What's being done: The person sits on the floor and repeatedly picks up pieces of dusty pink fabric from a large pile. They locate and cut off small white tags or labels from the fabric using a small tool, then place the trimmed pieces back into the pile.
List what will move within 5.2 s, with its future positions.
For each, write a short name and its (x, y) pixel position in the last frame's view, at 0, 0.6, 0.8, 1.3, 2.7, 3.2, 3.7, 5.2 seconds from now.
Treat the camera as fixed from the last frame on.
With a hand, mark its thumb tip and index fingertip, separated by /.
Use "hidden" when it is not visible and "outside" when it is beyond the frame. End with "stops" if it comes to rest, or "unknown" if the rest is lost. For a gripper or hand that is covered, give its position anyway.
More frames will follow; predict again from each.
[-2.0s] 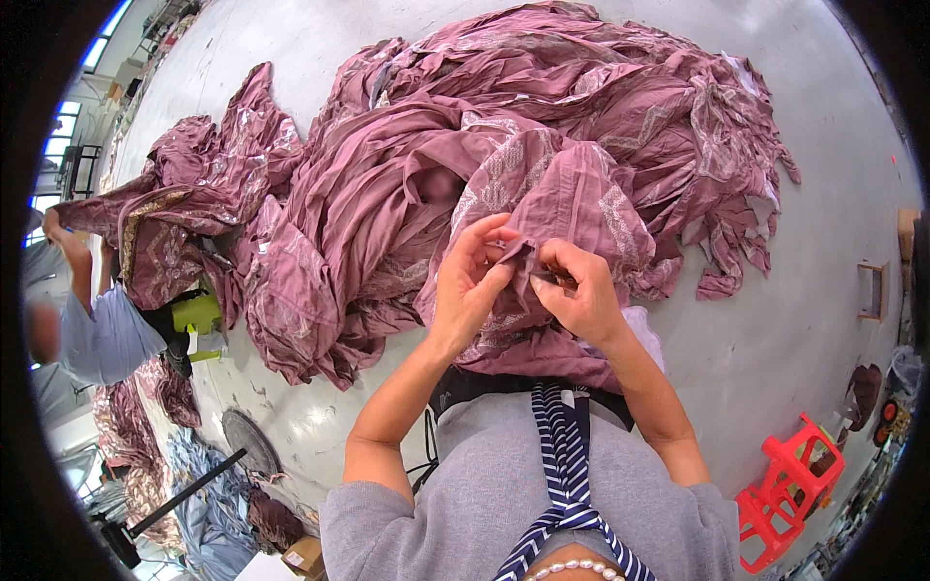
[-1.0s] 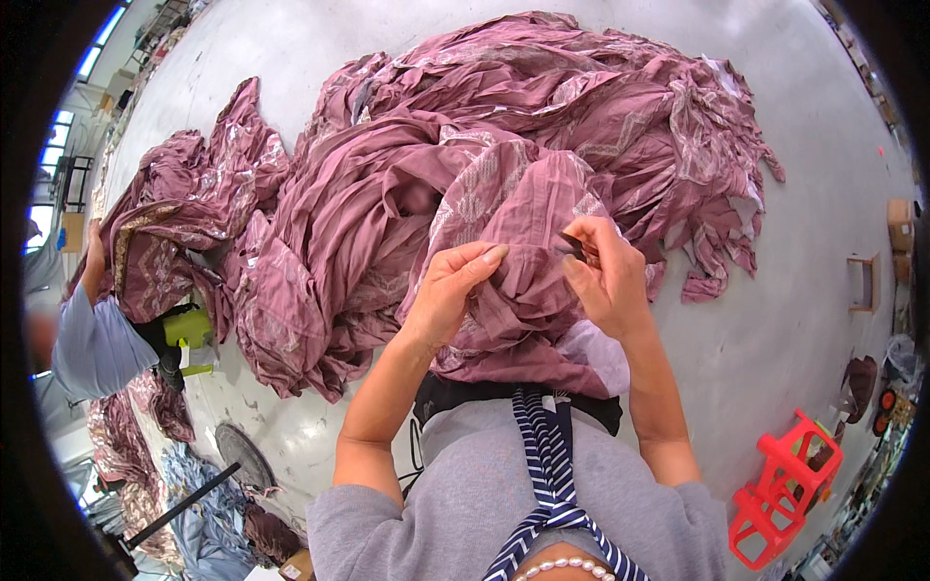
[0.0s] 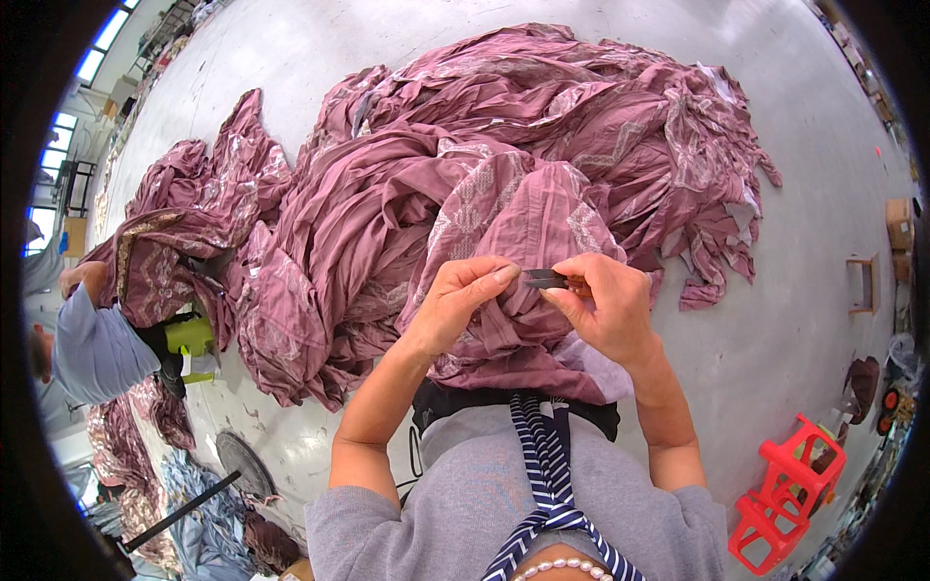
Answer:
dusty pink embroidered garment: (520, 250) (525, 248) (527, 253) (527, 253) (539, 260) (530, 253) (527, 254) (569, 247)
small black thread snips: (552, 279) (558, 273) (557, 303) (555, 331) (673, 289) (588, 279) (548, 290) (639, 320)
left hand: (507, 270)/(523, 275) (502, 273)/(516, 270) (493, 289)/(501, 274) (477, 275)/(462, 269) (514, 296)/(515, 252) (517, 294)/(519, 283) (521, 297)/(524, 288) (588, 262)/(569, 261)
right hand: (547, 292)/(563, 271) (540, 289)/(553, 260) (559, 286)/(559, 274) (549, 297)/(563, 295) (650, 275)/(658, 271) (575, 287)/(592, 263) (542, 303)/(559, 286) (623, 311)/(628, 304)

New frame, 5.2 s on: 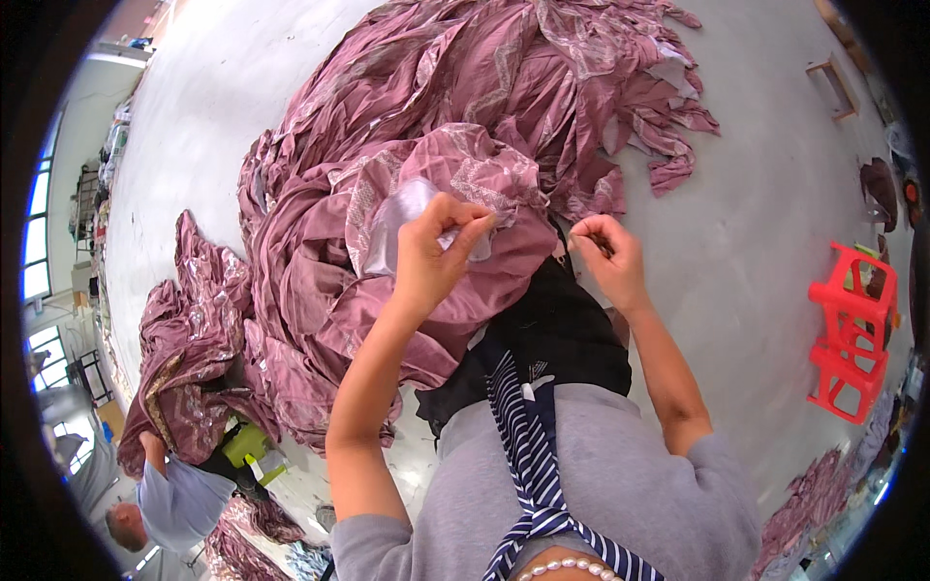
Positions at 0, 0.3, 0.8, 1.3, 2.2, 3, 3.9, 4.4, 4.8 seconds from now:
dusty pink embroidered garment: (462, 218) (443, 222) (435, 221) (441, 220) (431, 227) (427, 230) stops
small black thread snips: (593, 244) (545, 252) (546, 219) (532, 265) (479, 292) (484, 285) (500, 275) (505, 277) (508, 266)
left hand: (489, 221)/(471, 231) (405, 252)/(410, 256) (394, 263)/(404, 263) (396, 262)/(407, 258) (405, 255)/(419, 241) (412, 248)/(423, 241) (409, 247)/(419, 241) (410, 248)/(422, 242) (442, 267)/(442, 266)
right hand: (571, 243)/(572, 234) (521, 248)/(523, 234) (517, 232)/(518, 239) (507, 269)/(517, 250) (480, 301)/(489, 273) (483, 304)/(491, 271) (496, 296)/(505, 260) (498, 287)/(507, 260) (488, 289)/(486, 240)

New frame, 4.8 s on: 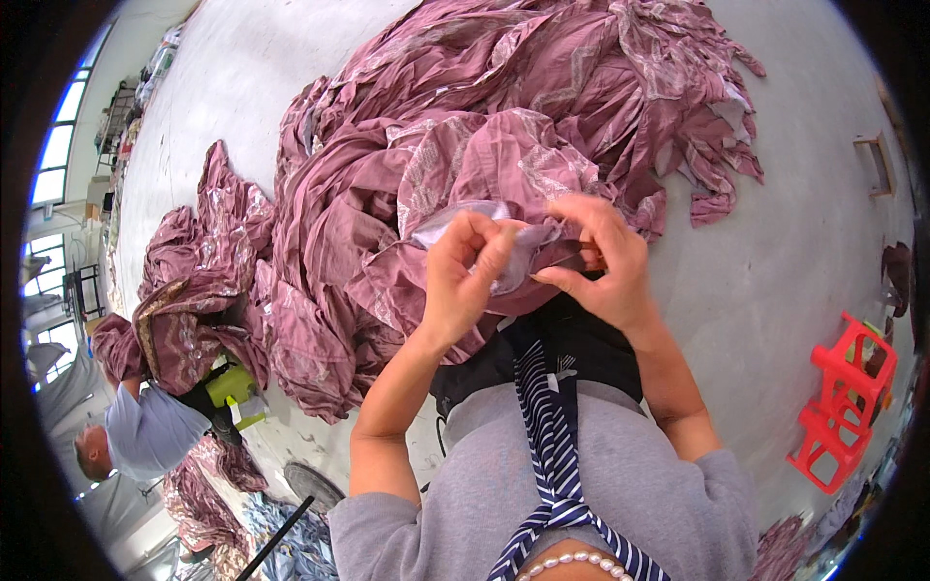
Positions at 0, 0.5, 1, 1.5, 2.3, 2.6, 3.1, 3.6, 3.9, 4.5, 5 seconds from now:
dusty pink embroidered garment: (494, 200) (495, 238) (502, 230) (513, 230) (481, 248) (478, 244) (493, 237) (497, 230) (489, 241) (481, 237) (474, 226)
small black thread snips: (570, 254) (598, 307) (601, 308) (590, 346) (614, 294) (575, 294) (668, 284) (670, 202) (531, 323) (530, 333) (536, 237)
left hand: (505, 241)/(503, 240) (514, 391)/(504, 379) (497, 331)/(499, 299) (492, 344)/(497, 314) (304, 372)/(291, 339) (317, 349)/(320, 331) (362, 353)/(359, 336) (420, 310)/(429, 280) (426, 230)/(484, 225) (486, 241)/(490, 230) (488, 254)/(492, 241)
right hand: (544, 273)/(555, 224) (610, 293)/(606, 290) (613, 293)/(610, 291) (590, 335)/(587, 330) (579, 295)/(586, 287) (572, 292)/(576, 281) (655, 278)/(652, 290) (635, 210)/(637, 198) (537, 318)/(516, 305) (529, 328)/(523, 303) (531, 249)/(548, 232)

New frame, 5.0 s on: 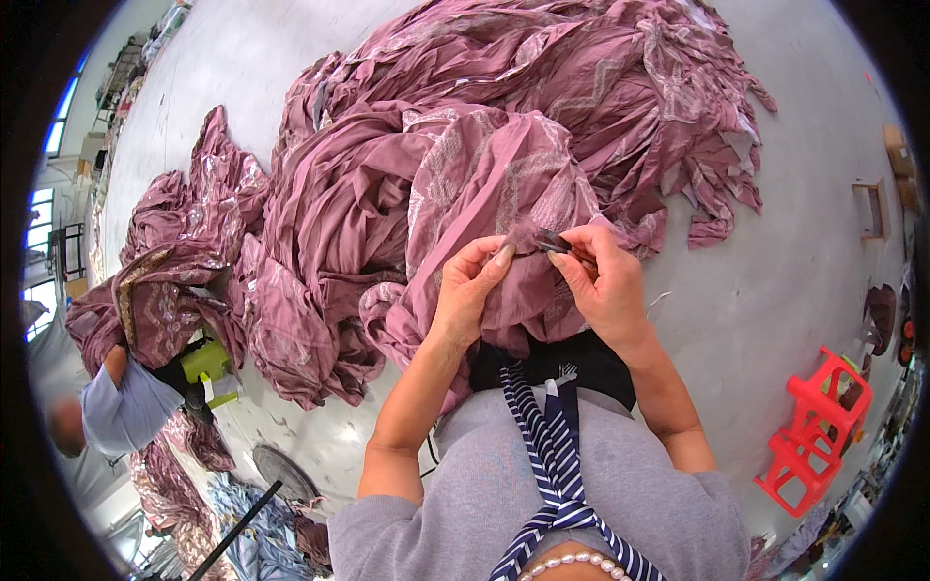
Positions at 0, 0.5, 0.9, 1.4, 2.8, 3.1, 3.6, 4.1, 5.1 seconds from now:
dusty pink embroidered garment: (494, 225) (495, 221) (493, 226) (501, 220) (509, 218) (505, 220) (509, 215) (509, 215) hidden
small black thread snips: (558, 244) (589, 230) (566, 260) (594, 265) (631, 270) (651, 275) (626, 258) (610, 260) (608, 258)
left hand: (504, 255)/(509, 242) (507, 257)/(514, 246) (526, 262)/(535, 246) (524, 256)/(532, 242) (561, 239)/(578, 241) (557, 233)/(574, 235) (553, 230)/(568, 230) (559, 238)/(576, 240) unknown
right hand: (552, 256)/(570, 240) (572, 244)/(582, 225) (545, 264)/(556, 256) (571, 260)/(568, 254) (602, 253)/(606, 237) (604, 256)/(619, 248) (617, 271)/(637, 248) (600, 277)/(624, 252) (599, 276)/(622, 251)

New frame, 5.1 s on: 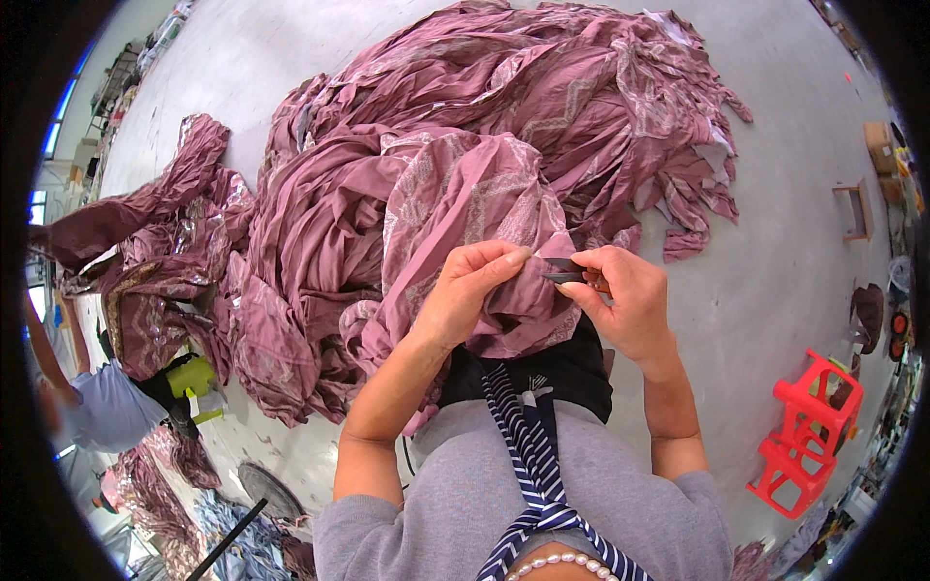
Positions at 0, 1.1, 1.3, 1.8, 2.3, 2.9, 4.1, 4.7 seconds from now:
dusty pink embroidered garment: hidden (462, 237) (462, 239) (464, 240) (446, 240) (449, 276) (444, 270) (459, 265)
small black thread snips: (567, 270) (570, 270) (569, 276) (566, 292) (561, 287) (528, 331) (542, 215) (549, 252)
right hand: (559, 287)/(580, 263) (563, 288)/(585, 261) (565, 294)/(581, 264) (568, 314)/(575, 276) (560, 292)/(567, 264) (535, 335)/(510, 325) (525, 217)/(512, 221) (520, 264)/(528, 243)

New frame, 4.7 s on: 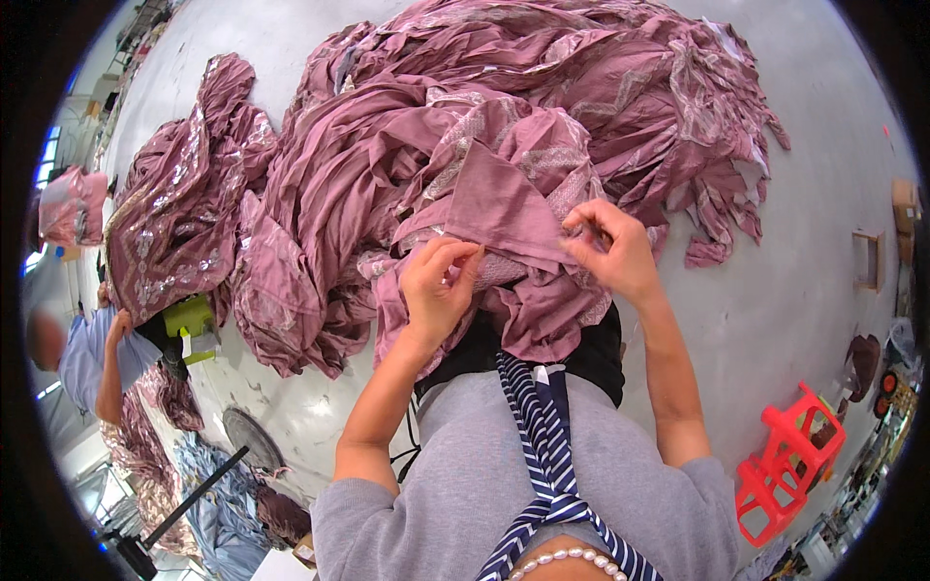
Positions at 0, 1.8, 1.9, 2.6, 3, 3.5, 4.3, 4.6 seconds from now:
dusty pink embroidered garment: (501, 232) (511, 231) (512, 232) (527, 231) (523, 227) (525, 230) (519, 238) (521, 217)
small black thread snips: (596, 235) (649, 163) (649, 163) (647, 140) (645, 147) (643, 172) (618, 210) (694, 216)
left hand: (482, 257)/(476, 251) (444, 184)/(436, 164) (461, 185)/(452, 163) (522, 264)/(521, 232) (512, 254)/(508, 227) (508, 244)/(507, 233) (491, 211)/(506, 218) (499, 289)/(532, 234)
right hand: (565, 243)/(575, 223) (625, 156)/(619, 166) (626, 155)/(619, 165) (622, 134)/(618, 144) (623, 142)/(619, 154) (623, 159)/(619, 163) (582, 193)/(581, 196) (677, 196)/(667, 206)

